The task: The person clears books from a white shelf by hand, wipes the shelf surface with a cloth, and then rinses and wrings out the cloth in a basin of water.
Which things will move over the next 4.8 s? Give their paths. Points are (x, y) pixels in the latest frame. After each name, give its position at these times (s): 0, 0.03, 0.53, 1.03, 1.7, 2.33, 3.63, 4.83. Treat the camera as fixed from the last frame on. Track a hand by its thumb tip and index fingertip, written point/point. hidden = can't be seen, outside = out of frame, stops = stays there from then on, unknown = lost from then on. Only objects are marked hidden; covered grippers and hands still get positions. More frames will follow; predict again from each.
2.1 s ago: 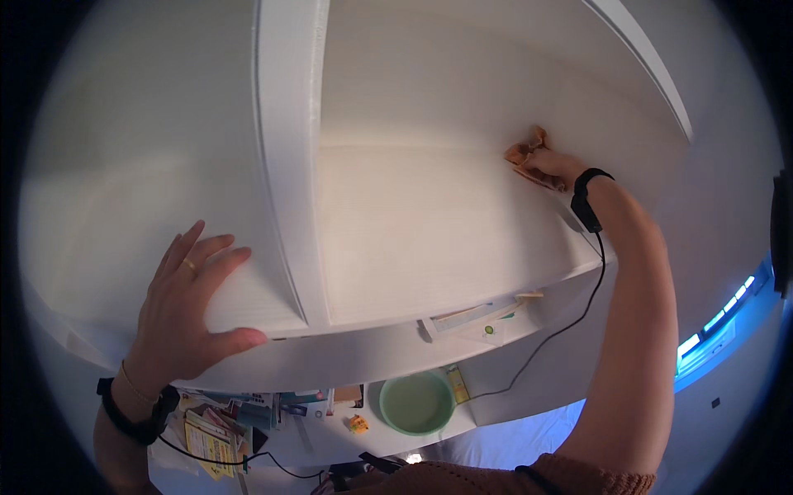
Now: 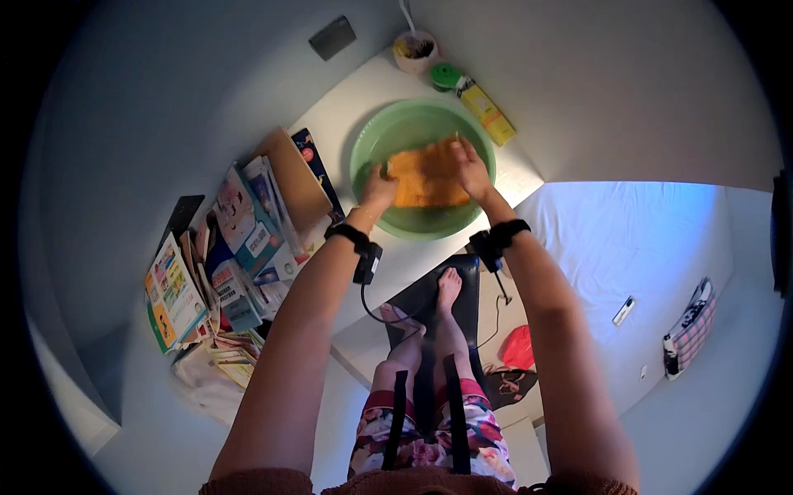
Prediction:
orange cleaning cloth: (426, 174) (425, 174) (420, 173) (422, 172) (423, 170) hidden (431, 192) (438, 165)
left hand: (395, 181)/(386, 165) (397, 180)/(386, 160) (403, 175)/(401, 162) (459, 160)/(457, 163) (409, 187)/(407, 165) (426, 157)/(425, 166) (429, 151)/(426, 159) (422, 198)/(419, 177)
right hand: (455, 147)/(450, 142) (449, 149)/(455, 139) (427, 189)/(426, 163) (424, 172)/(420, 174) (436, 177)/(441, 166) (416, 164)/(406, 168) (421, 155)/(414, 160) (426, 165)/(421, 161)

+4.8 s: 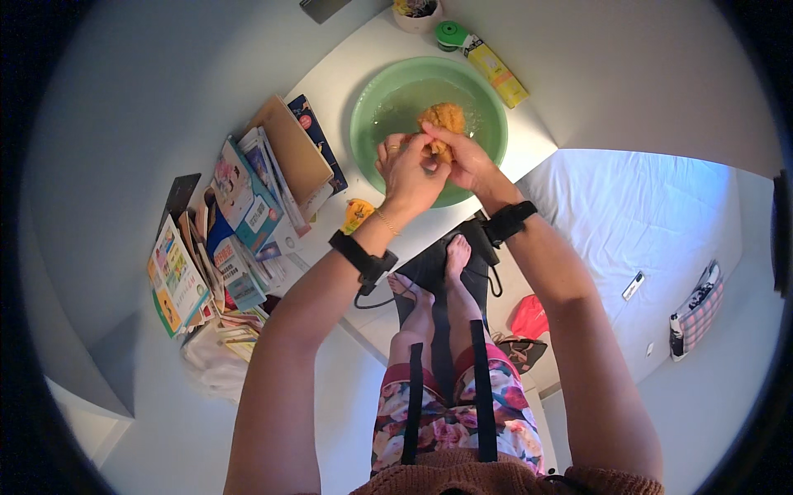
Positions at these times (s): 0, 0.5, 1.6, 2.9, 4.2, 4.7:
orange cleaning cloth: (442, 126) (422, 138) (425, 140) (430, 181) hidden hidden
left hand: (426, 162)/(422, 139) (418, 131)/(434, 109) (419, 132)/(434, 121) (436, 206)/(387, 152) unknown
right hand: (429, 125)/(423, 122) (428, 172)/(434, 157) (418, 176)/(437, 168) (426, 215)/(457, 158) unknown

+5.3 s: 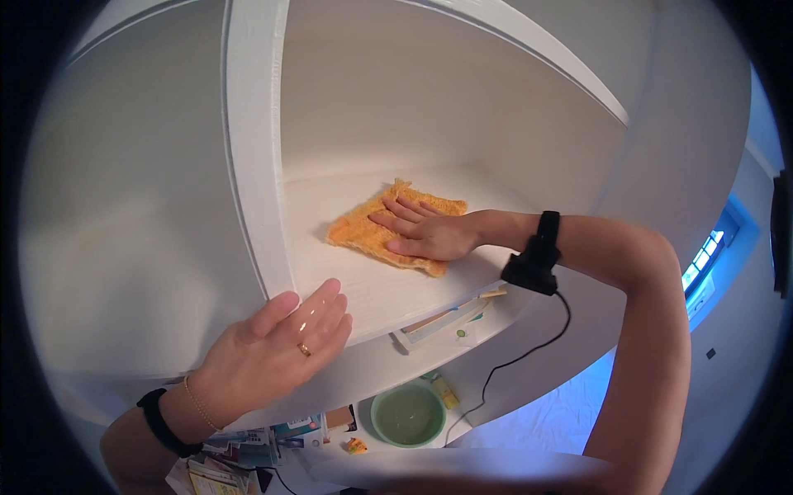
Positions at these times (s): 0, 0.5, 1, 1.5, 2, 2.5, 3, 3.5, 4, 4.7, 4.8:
orange cleaning cloth: (394, 226) (456, 175) (417, 193) (363, 219) (319, 202) (358, 186) (329, 205) (503, 205) (488, 176) (387, 164) (334, 179)
left hand: (314, 344)/(331, 324) (319, 348)/(341, 329) (319, 332)/(336, 317) (313, 342)/(330, 331) (303, 341)/(314, 323) (312, 339)/(327, 323) (313, 335)/(324, 309) (298, 349)/(321, 310) (295, 326)/(313, 310) (366, 325)/(400, 287) (337, 332)/(363, 296)
right hand: (389, 249)/(379, 212) (447, 163)/(446, 182) (287, 222)/(288, 211) (377, 250)/(346, 234) (295, 199)/(288, 186) (336, 185)/(349, 195) (298, 245)/(284, 223) (494, 216)/(486, 197) (470, 183)/(476, 176) (359, 182)/(361, 173) (296, 207)/(289, 186)

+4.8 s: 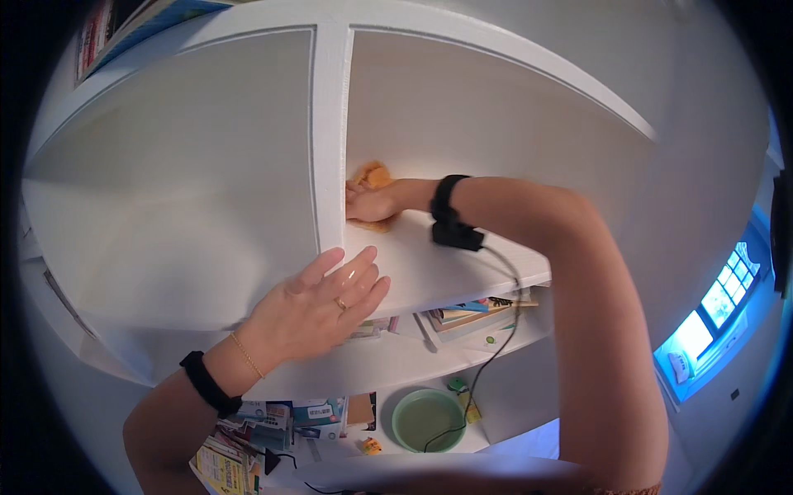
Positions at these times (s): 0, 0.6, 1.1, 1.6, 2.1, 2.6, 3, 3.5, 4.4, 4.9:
orange cleaning cloth: (370, 194) (487, 260) (554, 246) (391, 299) (315, 430) (131, 353) (320, 90) (230, 196) (326, 175) (335, 156)
left hand: (357, 310)/(380, 284) (329, 323)/(360, 287) (336, 323)/(372, 280) (313, 402)/(330, 390) (234, 447)/(243, 416) (93, 336)/(120, 292) (378, 132)/(337, 112) (242, 162)/(264, 181) (334, 122)/(353, 137) (343, 132)/(375, 150)
right hand: (336, 217)/(331, 199) (487, 290)/(466, 259) (545, 253)/(544, 243) (379, 316)/(379, 291) (337, 434)/(305, 420) outside/(339, 436) (482, 457)/(456, 415) (453, 47)/outside (422, 29)/outside (423, 22)/outside

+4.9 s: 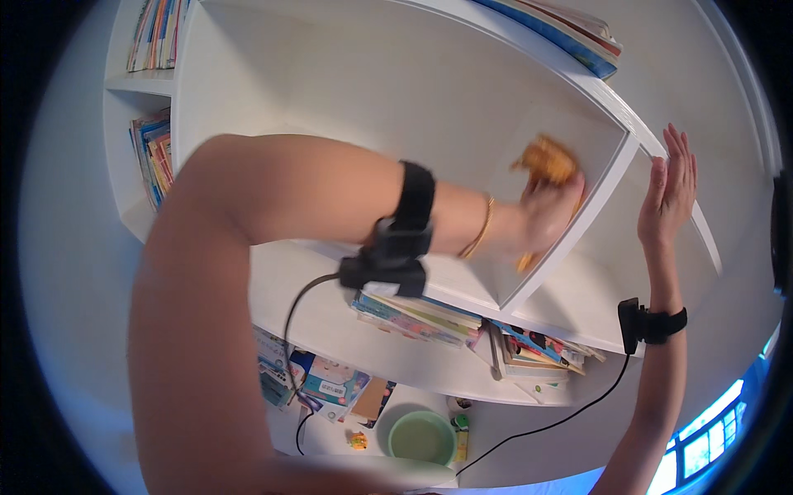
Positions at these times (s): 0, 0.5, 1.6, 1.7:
orange cleaning cloth: (546, 192) (481, 188) (435, 104) (423, 98)
left hand: (571, 183)/(569, 203) (512, 171)/(519, 194) (442, 119)/(463, 88) (429, 114)/(449, 82)

